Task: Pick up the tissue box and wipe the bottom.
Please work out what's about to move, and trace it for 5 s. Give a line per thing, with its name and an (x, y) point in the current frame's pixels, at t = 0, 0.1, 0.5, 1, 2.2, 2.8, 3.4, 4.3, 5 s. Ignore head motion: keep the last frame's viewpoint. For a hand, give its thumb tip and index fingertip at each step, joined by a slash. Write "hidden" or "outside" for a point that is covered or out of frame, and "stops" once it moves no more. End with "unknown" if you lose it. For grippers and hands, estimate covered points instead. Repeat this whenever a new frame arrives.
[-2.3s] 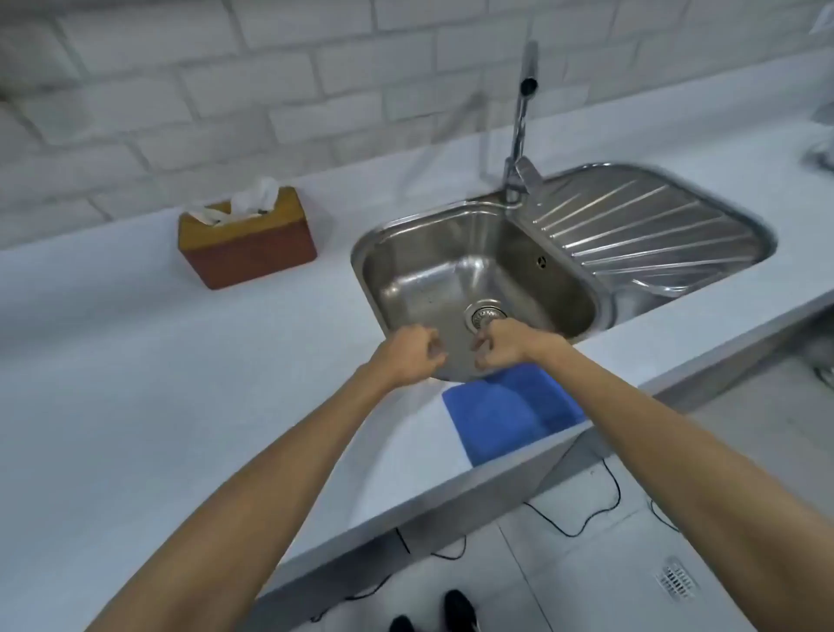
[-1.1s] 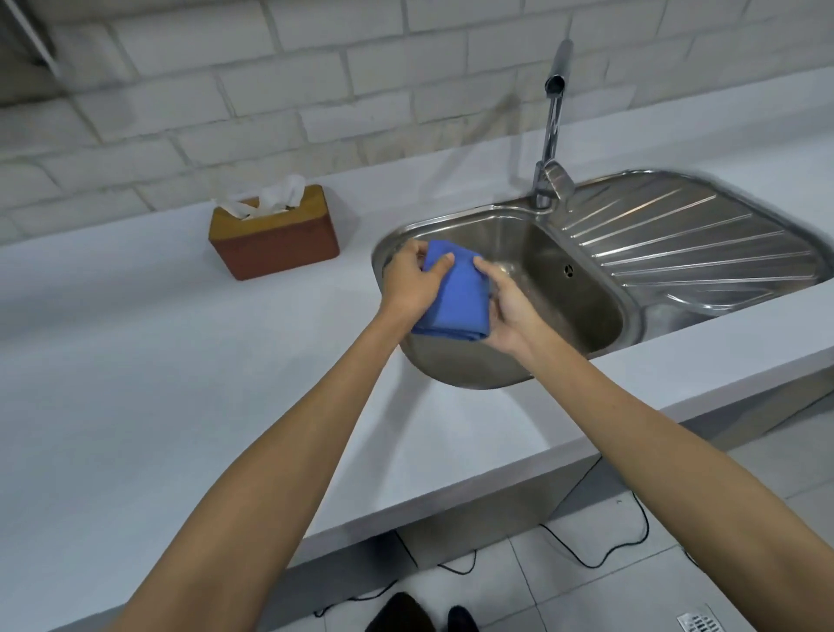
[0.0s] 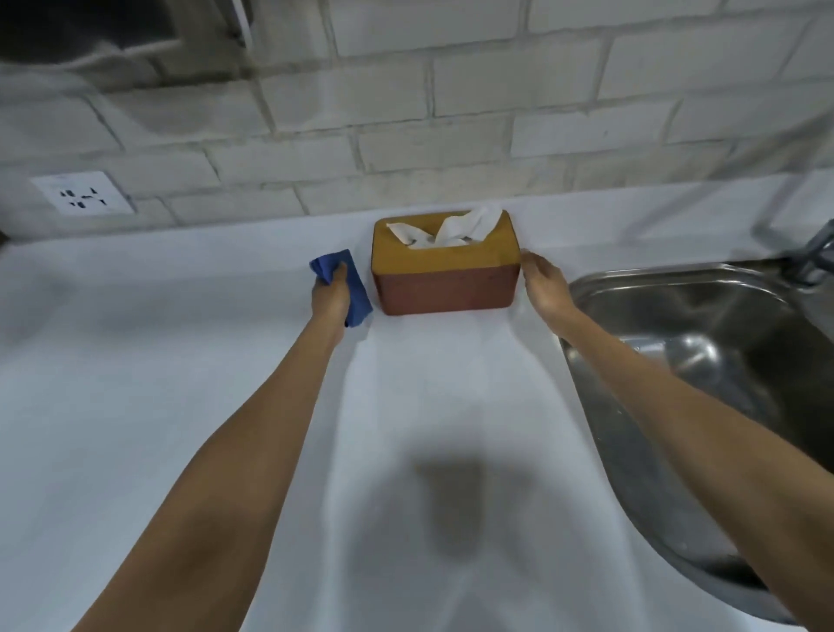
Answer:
blue cloth: (347, 284) (358, 281) (360, 288) (341, 317) (358, 290) (350, 321) (372, 285) (381, 304) (425, 304)
red-brown tissue box with yellow lid: (446, 263) (446, 263) (446, 278) (445, 341) (451, 326) (451, 322) (456, 315) (447, 312) (441, 312)
left hand: (341, 269)/(352, 279) (355, 261)/(364, 274) (366, 273)/(369, 280) (344, 297)/(348, 323) (365, 266)/(346, 263) (348, 303)/(331, 283) (379, 292)/(362, 254) (401, 325)/(390, 286) (462, 317)/(440, 288)
right hand: (524, 247)/(516, 260) (517, 254)/(503, 270) (516, 277)/(507, 287) (526, 313)/(532, 327) (504, 276)/(515, 283) (501, 271)/(495, 283) (499, 270)/(487, 281) (497, 268)/(501, 269) (497, 269)/(500, 272)

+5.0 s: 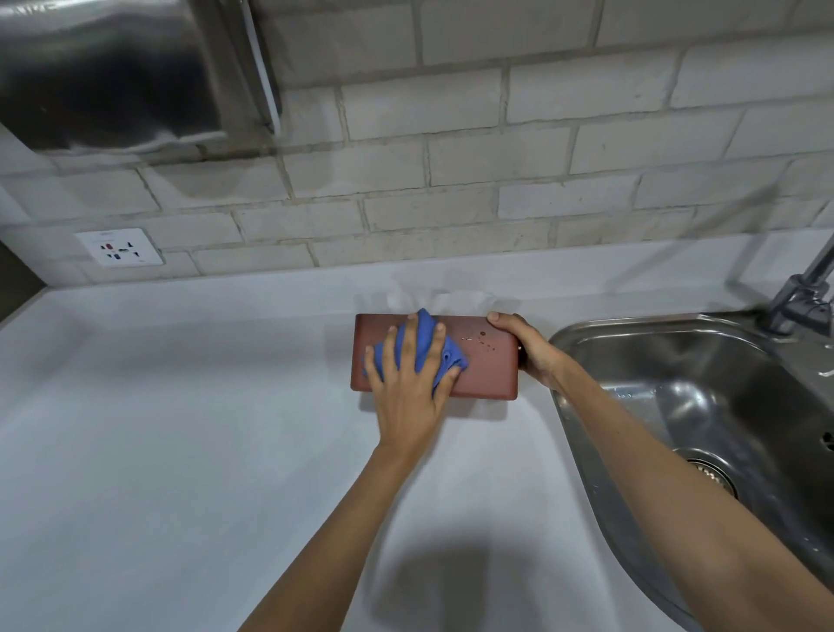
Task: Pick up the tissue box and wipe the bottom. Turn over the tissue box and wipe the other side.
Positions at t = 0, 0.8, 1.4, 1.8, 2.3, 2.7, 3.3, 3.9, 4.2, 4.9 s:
blue cloth: (420, 347) (455, 332) (437, 351) (472, 367) (378, 339) (439, 331) (390, 336) (349, 384) (324, 377) (362, 417)
red-brown tissue box with yellow lid: (435, 356) (432, 353) (433, 352) (433, 346) (435, 348) (428, 358) (420, 361) (417, 384) (418, 388) (419, 377)
left hand: (452, 358)/(433, 333) (488, 338)/(461, 313) (460, 359)/(432, 333) (504, 372)/(473, 340) (395, 338)/(362, 323) (451, 346)/(426, 315) (443, 331)/(370, 315) (371, 391)/(350, 371) (347, 381)/(325, 372) (377, 396)/(357, 405)
right hand: (485, 316)/(490, 319) (482, 315)/(490, 319) (484, 316)/(496, 316) (484, 313)/(495, 314) (484, 318)/(517, 308) (476, 331)/(519, 308) (470, 317)/(504, 294) (389, 459)/(453, 383) (353, 504)/(403, 420) (488, 318)/(477, 321)

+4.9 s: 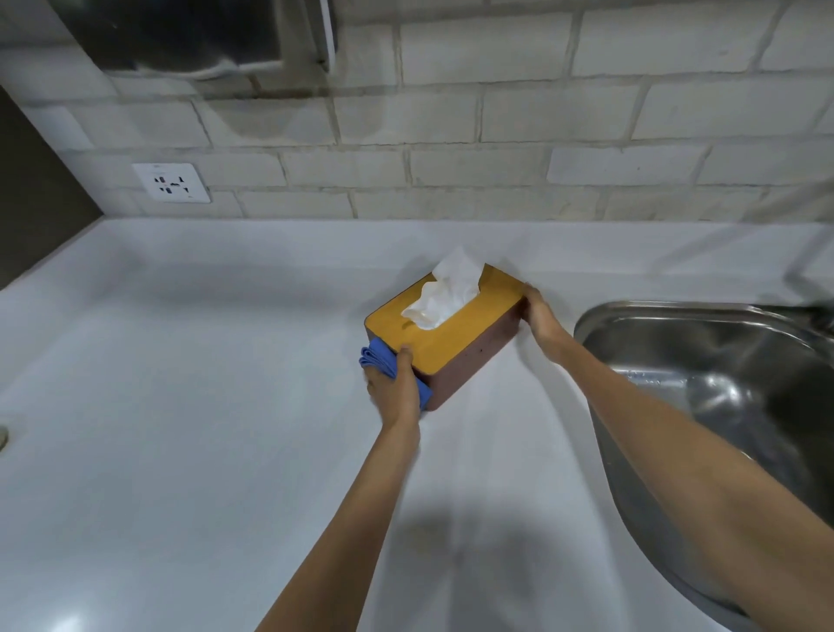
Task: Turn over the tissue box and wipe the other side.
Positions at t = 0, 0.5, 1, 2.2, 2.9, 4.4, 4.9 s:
blue cloth: (388, 365) (378, 323) (379, 336) (404, 332) (409, 298) (466, 291) (489, 300)
red-brown tissue box with yellow lid: (447, 335) (461, 321) (473, 328) (477, 320) (480, 321) (465, 317) (461, 316)
left hand: (405, 346)/(385, 354) (391, 305)/(388, 315) (397, 282)/(385, 310) (417, 354)/(402, 309) (423, 314)/(413, 282) (486, 308)/(471, 280) (510, 320)/(496, 289)
right hand: (523, 284)/(511, 288) (535, 282)/(527, 289) (541, 275)/(540, 305) (536, 279)/(523, 294) (531, 281)/(519, 300) (526, 284)/(514, 304) (523, 284)/(510, 307)

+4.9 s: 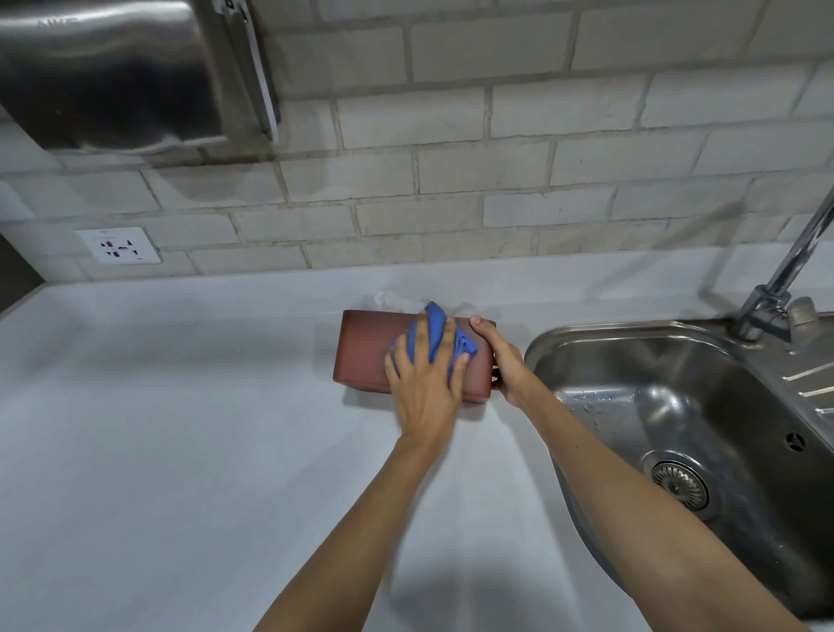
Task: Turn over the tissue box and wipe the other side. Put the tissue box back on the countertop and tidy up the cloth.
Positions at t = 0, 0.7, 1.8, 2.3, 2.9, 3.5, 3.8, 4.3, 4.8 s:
blue cloth: (438, 337) (375, 324) (433, 344) (358, 358) (353, 375) (437, 450) (467, 463) (651, 586) outside
red-brown tissue box with yellow lid: (414, 354) (421, 355) (410, 336) (405, 342) (402, 353) stops
left hand: (458, 355)/(444, 327) (395, 332)/(374, 308) (446, 354)/(426, 323) (393, 339)/(361, 355) (377, 380)/(346, 381) (410, 417)/(447, 423) (460, 440)/(482, 445) (620, 542)/(634, 573) outside/(635, 621)
right hand: (468, 320)/(460, 342) (469, 322)/(463, 342) (446, 318)/(481, 318) (398, 360)/(432, 325) (398, 411)/(431, 373) (408, 429)/(424, 437) (463, 451)/(469, 462) (735, 590)/(739, 599) outside

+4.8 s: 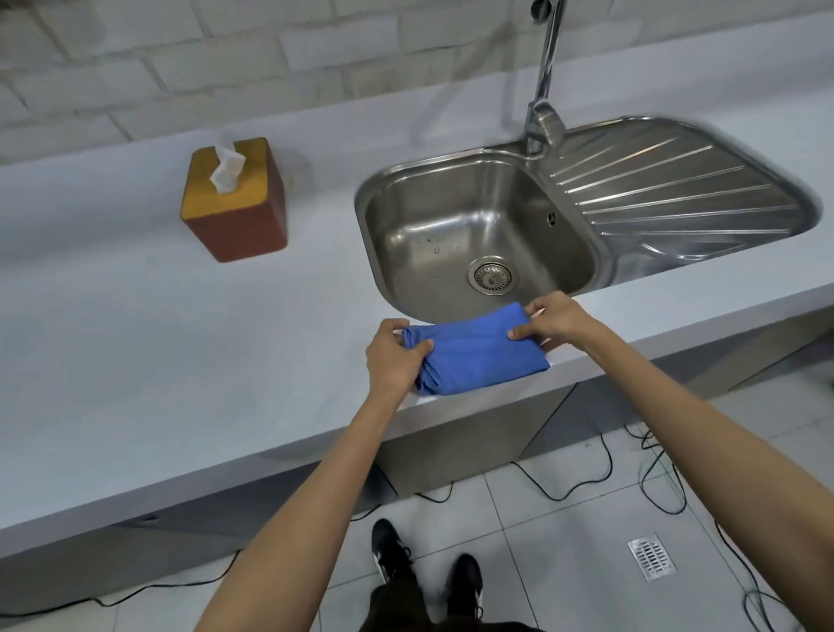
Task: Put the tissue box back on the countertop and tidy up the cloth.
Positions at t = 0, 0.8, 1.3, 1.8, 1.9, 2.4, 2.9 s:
red-brown tissue box with yellow lid: (235, 199) (235, 199) (235, 199) (234, 195) (236, 192) (264, 177) (256, 163)
left hand: (429, 341)/(407, 326) (333, 268)/(321, 270) (204, 211)/(214, 241) (226, 206)/(226, 230) (221, 204)/(223, 225) (190, 145)/(190, 170) (174, 111)/(169, 137)
right hand: (508, 338)/(523, 331) (417, 246)/(425, 240) (300, 157)/(311, 169) (281, 142)/(296, 153) (282, 141)/(299, 152) (308, 132)/(318, 152) (301, 128)/(314, 146)

